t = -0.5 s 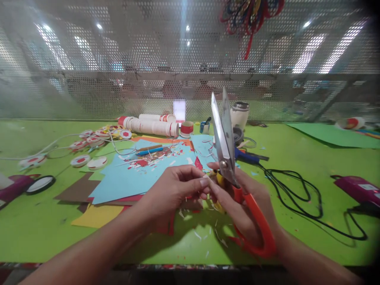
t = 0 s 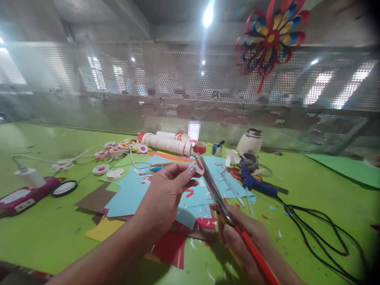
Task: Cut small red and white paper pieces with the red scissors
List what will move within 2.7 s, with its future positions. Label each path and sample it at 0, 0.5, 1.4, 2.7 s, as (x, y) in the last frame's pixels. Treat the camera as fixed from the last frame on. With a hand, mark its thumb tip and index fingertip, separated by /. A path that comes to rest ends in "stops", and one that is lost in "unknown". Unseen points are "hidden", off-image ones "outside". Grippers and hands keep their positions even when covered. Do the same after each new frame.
small red and white paper piece: (198, 170) (201, 176) stops
left hand: (196, 168)/(197, 172) (201, 170)/(201, 177) (201, 174)/(202, 179) (199, 172)/(198, 179)
right hand: (224, 224)/(209, 213) (226, 227)/(209, 205) (220, 229)/(208, 213) (223, 223)/(210, 215)

